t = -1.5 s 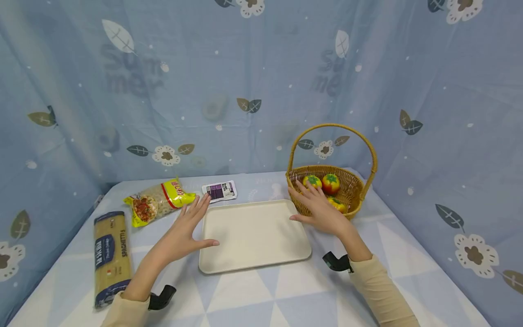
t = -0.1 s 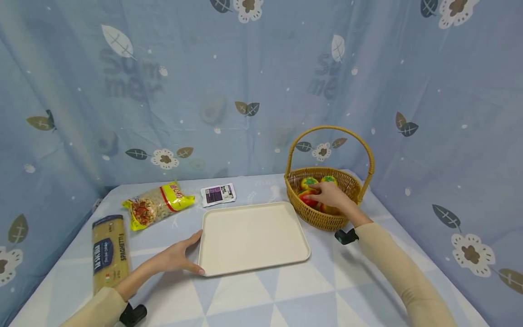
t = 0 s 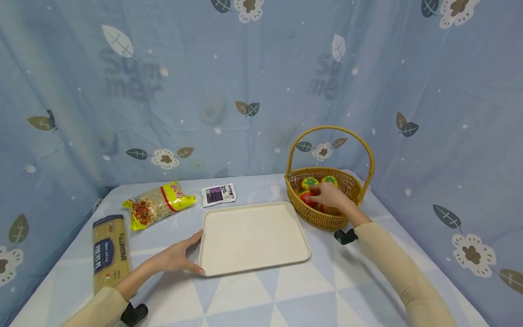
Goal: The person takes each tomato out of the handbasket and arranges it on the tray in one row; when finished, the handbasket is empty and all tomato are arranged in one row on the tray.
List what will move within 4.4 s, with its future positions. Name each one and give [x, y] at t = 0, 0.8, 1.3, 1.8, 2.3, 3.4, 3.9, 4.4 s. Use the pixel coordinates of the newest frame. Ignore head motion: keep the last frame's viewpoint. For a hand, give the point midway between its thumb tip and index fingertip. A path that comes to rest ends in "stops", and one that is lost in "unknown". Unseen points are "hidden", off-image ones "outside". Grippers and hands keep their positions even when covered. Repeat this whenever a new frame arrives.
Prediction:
yellow-red tomato: [309, 199] [312, 201] [311, 201] [310, 196] [311, 191] [277, 201] [260, 206] [243, 216]
right hand: [306, 194] [309, 196] [308, 199] [310, 193] [313, 190] [280, 200] [262, 205] [244, 214]

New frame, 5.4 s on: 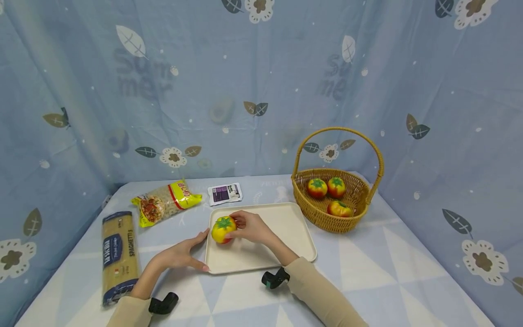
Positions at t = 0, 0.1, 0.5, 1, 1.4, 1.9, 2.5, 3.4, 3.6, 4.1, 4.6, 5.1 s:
right hand: [225, 227] [224, 227] [223, 225] [223, 225] [222, 227] [224, 226] [235, 222] [285, 190] [295, 186] [316, 190] [335, 191] [340, 197]

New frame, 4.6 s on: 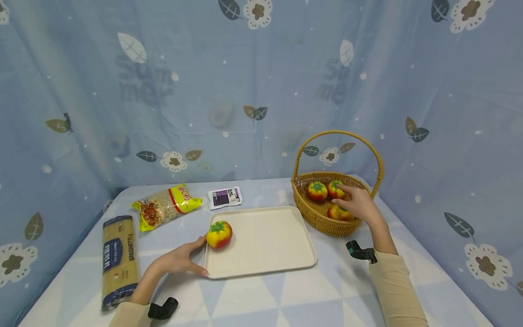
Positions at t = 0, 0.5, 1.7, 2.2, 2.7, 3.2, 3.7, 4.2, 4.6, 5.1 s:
yellow-red tomato: [340, 213] [340, 213] [336, 212] [335, 210] [335, 201] [329, 197] [323, 197] [306, 198] [294, 202] [283, 209]
right hand: [334, 194] [339, 200] [331, 209] [332, 205] [334, 197] [327, 193] [321, 192] [303, 194] [291, 198] [280, 206]

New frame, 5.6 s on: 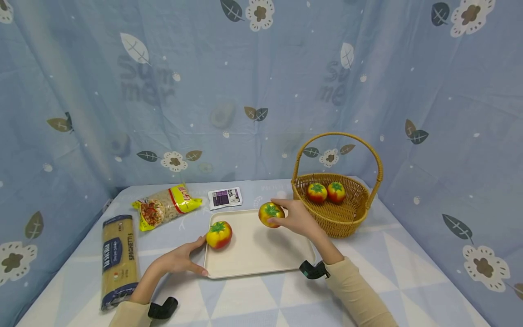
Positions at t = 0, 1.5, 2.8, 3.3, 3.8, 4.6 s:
yellow-red tomato: [271, 214] [246, 231] stops
right hand: [267, 212] [241, 227] [239, 228] [238, 228] [238, 227] [241, 222]

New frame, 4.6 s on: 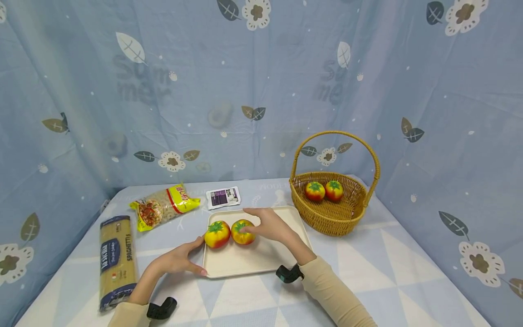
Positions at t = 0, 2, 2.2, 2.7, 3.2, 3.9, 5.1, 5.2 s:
right hand: [239, 221] [262, 203] [266, 201] [271, 198] [276, 196] [285, 191] [311, 184] [312, 184]

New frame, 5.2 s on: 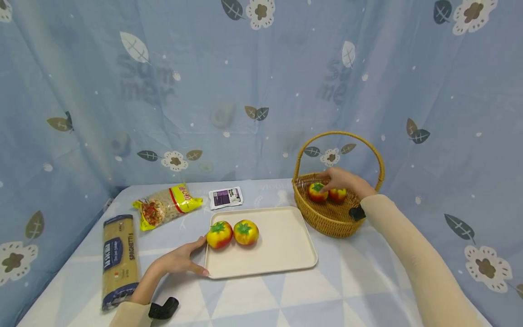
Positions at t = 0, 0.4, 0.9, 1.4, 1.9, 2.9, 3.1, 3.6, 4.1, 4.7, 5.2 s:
yellow-red tomato: [318, 192] [318, 191] [318, 189] [320, 185] [321, 186] [307, 198] [302, 200] [287, 207] [276, 218] [272, 228] [271, 229]
right hand: [316, 184] [316, 187] [317, 188] [318, 184] [319, 185] [306, 198] [301, 201] [286, 208] [275, 218] [271, 228] [270, 228]

